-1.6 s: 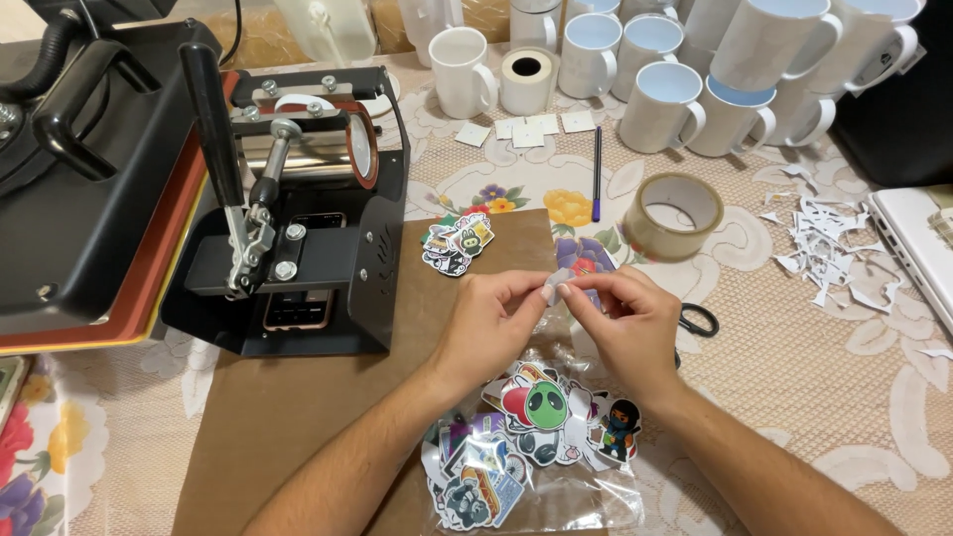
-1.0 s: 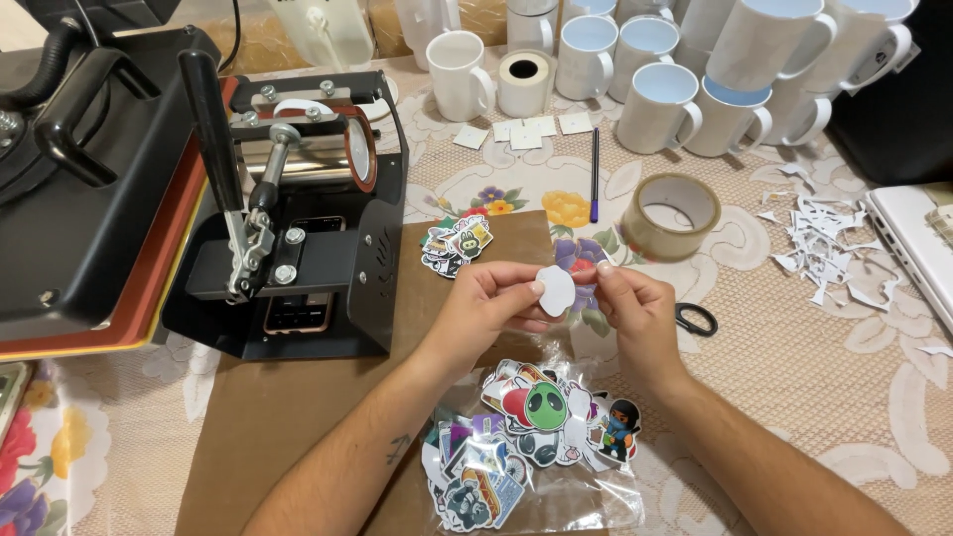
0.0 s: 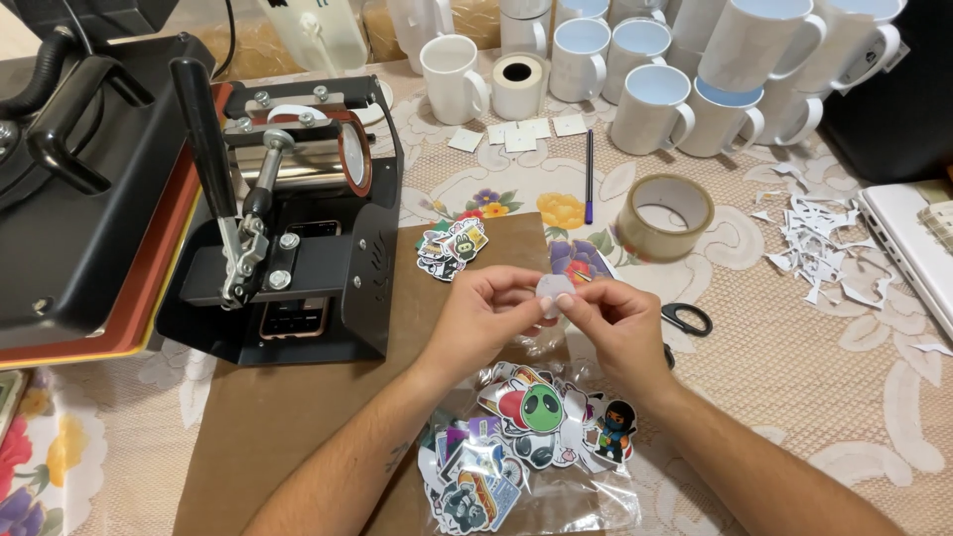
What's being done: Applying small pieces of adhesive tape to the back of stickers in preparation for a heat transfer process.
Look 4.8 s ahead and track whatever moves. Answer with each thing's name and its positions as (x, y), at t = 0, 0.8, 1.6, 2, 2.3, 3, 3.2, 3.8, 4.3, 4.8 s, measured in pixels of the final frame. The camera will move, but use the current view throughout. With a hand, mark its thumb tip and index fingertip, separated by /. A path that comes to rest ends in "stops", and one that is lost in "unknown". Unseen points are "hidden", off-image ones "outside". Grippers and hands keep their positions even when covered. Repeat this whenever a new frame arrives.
roll of clear packing tape: (664, 217) (660, 219) (629, 321) (613, 356) (631, 342) (647, 331) (641, 334) (575, 369) (578, 380) (580, 384)
left hand: (554, 305)/(553, 280) (498, 428)/(485, 410) (516, 325)/(555, 289) (519, 339)/(568, 329) (545, 346)/(571, 330) (574, 379)/(599, 359) (600, 415)/(616, 397) (511, 345)/(543, 302) (543, 345)/(555, 318) (548, 362)/(561, 335)
right hand: (552, 293)/(551, 299) (646, 242)/(639, 231) (637, 381)/(626, 372) (623, 409)/(607, 406) (641, 402)/(625, 390) (646, 400)/(655, 383) (643, 401)/(665, 370) (623, 427)/(637, 367) (641, 406)/(645, 393) (647, 406)/(645, 399)

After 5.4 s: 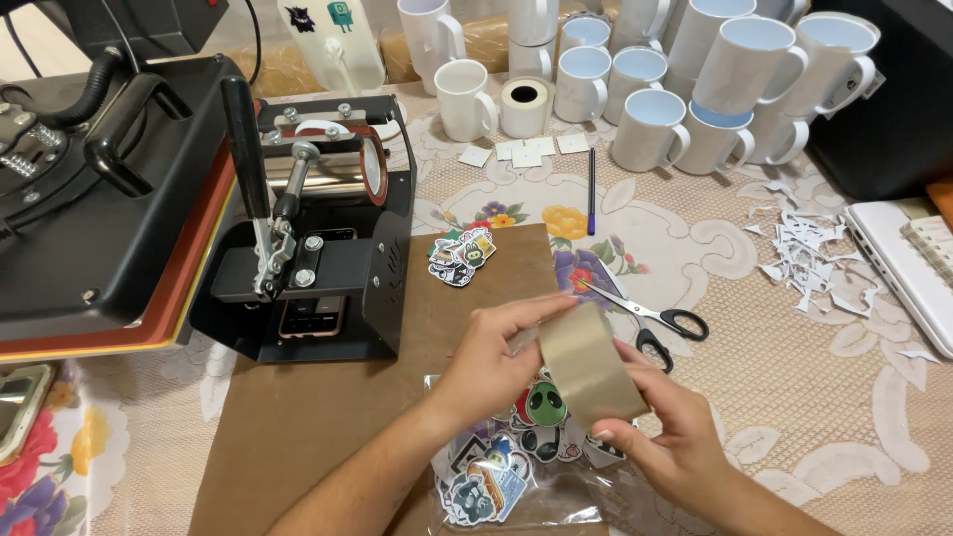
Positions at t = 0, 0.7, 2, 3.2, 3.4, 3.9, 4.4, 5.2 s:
roll of clear packing tape: (590, 365) (631, 350) (558, 325) (554, 309) stops
black-handled scissors: (636, 310) (636, 310) (636, 310) (636, 310) (635, 307) (652, 327) (667, 354) (667, 284)
left hand: (532, 343)/(576, 301) (586, 364)/(594, 364) (547, 303)/(547, 290) (573, 274)/(568, 276) (562, 269)/(564, 264) (537, 249)/(568, 259) (537, 238)/(558, 250) (544, 238)/(571, 252)
right hand: (600, 427)/(602, 377) (582, 403)/(600, 383) (538, 360)/(550, 313) (535, 333)/(552, 291) (635, 331)/(640, 291) (676, 358)/(670, 317) (714, 371)/(681, 336) (696, 331)/(676, 288)

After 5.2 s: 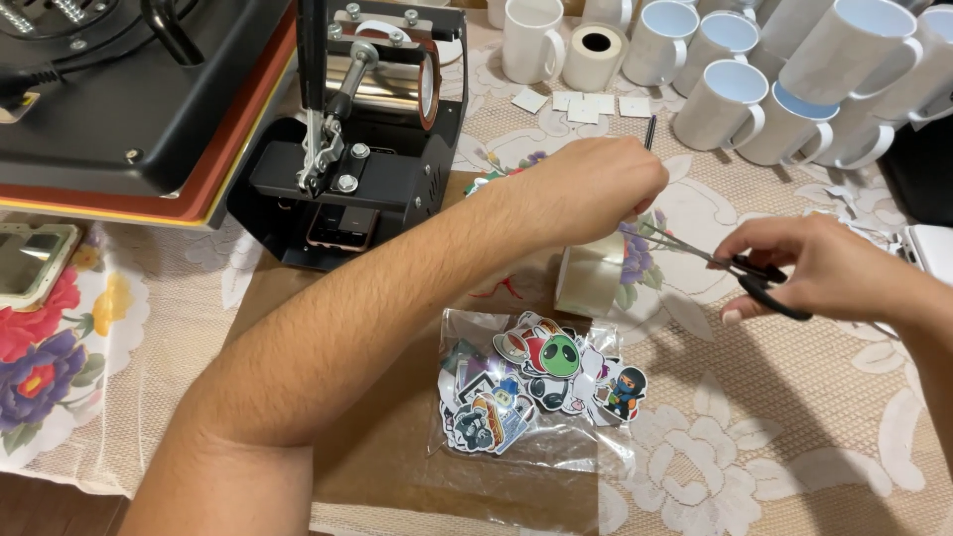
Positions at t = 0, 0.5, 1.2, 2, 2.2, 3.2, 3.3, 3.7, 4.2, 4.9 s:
black-handled scissors: (718, 262) (696, 243) (696, 242) (697, 241) (697, 246) (688, 239) (687, 238) (682, 234) (723, 256) (675, 247)
left hand: (597, 194)/(623, 214) (607, 195)/(626, 208) (587, 190)/(625, 207) (402, 247)/(391, 249) (406, 243)/(393, 246) (622, 248)/(618, 203) (620, 242)/(618, 220) (606, 226)/(609, 224) (613, 228)/(608, 227) (604, 223)/(605, 228)
right hand: (728, 318)/(717, 273) (715, 296)/(691, 255) (715, 292)/(704, 263) (719, 292)/(706, 252) (718, 296)/(704, 255) (708, 275)/(701, 239) (707, 271)/(703, 237) (717, 255)/(703, 236) (735, 310)/(727, 262) (690, 294)/(673, 260)

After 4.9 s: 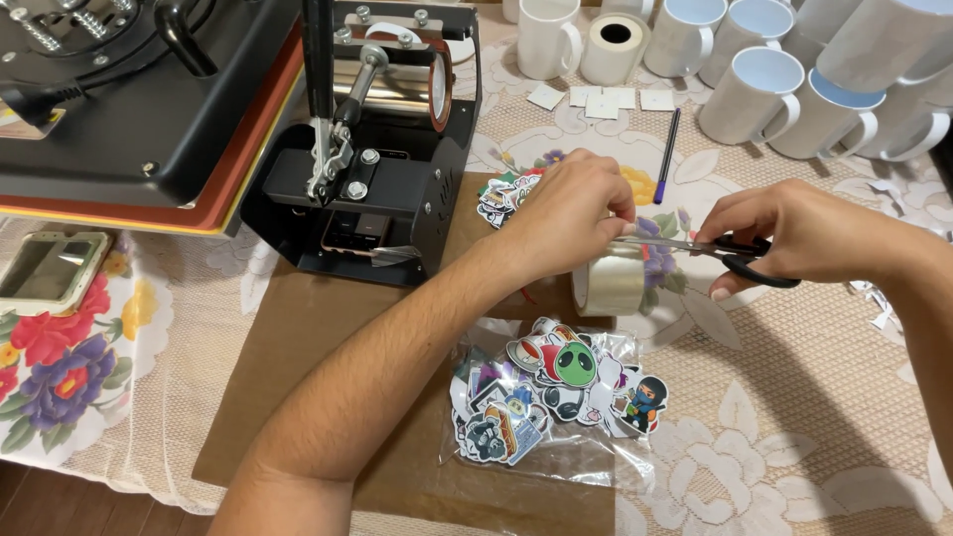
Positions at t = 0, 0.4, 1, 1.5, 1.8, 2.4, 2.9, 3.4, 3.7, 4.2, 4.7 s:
roll of clear packing tape: (608, 278) (609, 279) (607, 263) stops
black-handled scissors: (700, 249) (708, 252) (756, 241) (751, 310) (709, 293) (709, 264) (727, 252) (771, 259) (789, 261) (610, 345) (615, 340)
small piece of clear tape: hidden hidden (601, 246) (597, 320) (592, 319) (619, 301) (620, 303) (640, 297) (597, 261) (608, 261) (607, 263)
left hand: (624, 224)/(624, 229) (628, 225)/(624, 230) (600, 253)/(613, 164) (587, 330)/(591, 316) (583, 318)/(572, 184) (596, 315)/(613, 193) (597, 312)/(608, 192) (617, 305)/(616, 277) (592, 268)/(583, 261) (591, 270)/(598, 257) (591, 269)/(601, 258)
right hand: (717, 297)/(699, 261) (724, 298)/(707, 271) (748, 293)/(753, 239) (711, 351)/(722, 308) (652, 338)/(668, 294) (640, 311)/(681, 303) (645, 309)/(693, 306) (665, 312)/(719, 317) (687, 288)/(728, 283) (569, 415)/(604, 386) (569, 409)/(610, 395)

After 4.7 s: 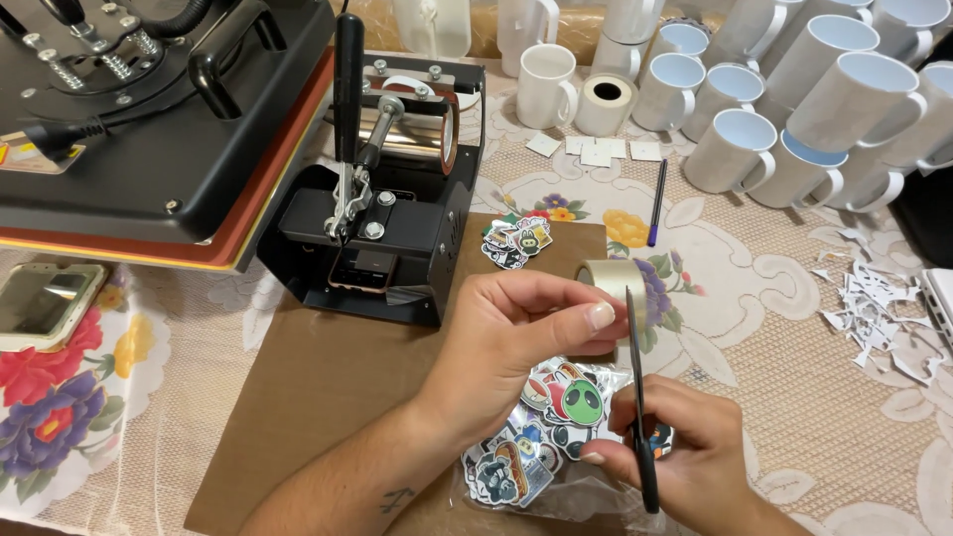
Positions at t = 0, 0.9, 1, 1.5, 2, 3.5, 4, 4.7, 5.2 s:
roll of clear packing tape: (610, 295) (610, 295) (610, 295) (610, 295) (618, 291) (614, 230) stops
black-handled scissors: (637, 387) (683, 394) (682, 392) (735, 337) (748, 341) stops
small black and green sticker: (529, 243) hidden hidden hidden hidden (594, 308) (595, 309) (612, 351) (618, 412)
small piece of clear tape: (621, 311) (599, 319) (598, 319) (558, 280) (530, 279) (587, 313) (597, 322) hidden hidden
left hand: (607, 317)/(615, 306) (593, 323)/(568, 183) (593, 318)/(568, 189) (553, 281)/(465, 148) (528, 275)/(432, 137) (590, 313)/(537, 189) (607, 328)/(533, 184) (548, 289)/(507, 170) (599, 382)/(637, 337)
right hand: (581, 452)/(619, 438) (691, 400)/(692, 379) (674, 392)/(690, 380) (730, 379)/(746, 338) (540, 306)/(541, 297) (613, 338)/(601, 303) (610, 351)/(597, 316) (644, 383)/(635, 352) (635, 433)/(637, 399)

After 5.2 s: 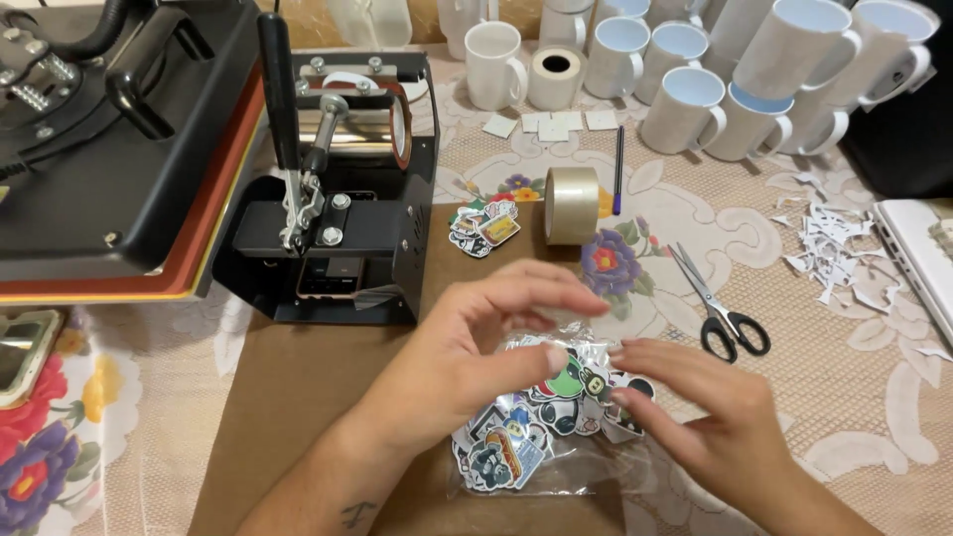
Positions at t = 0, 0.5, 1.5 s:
small piece of clear tape: hidden (619, 318) (570, 301)
left hand: (566, 358)/(598, 309) (558, 358)/(605, 310) (566, 309)/(562, 306)
right hand: (616, 401)/(614, 368) (630, 332)/(630, 326) (663, 308)/(699, 232)

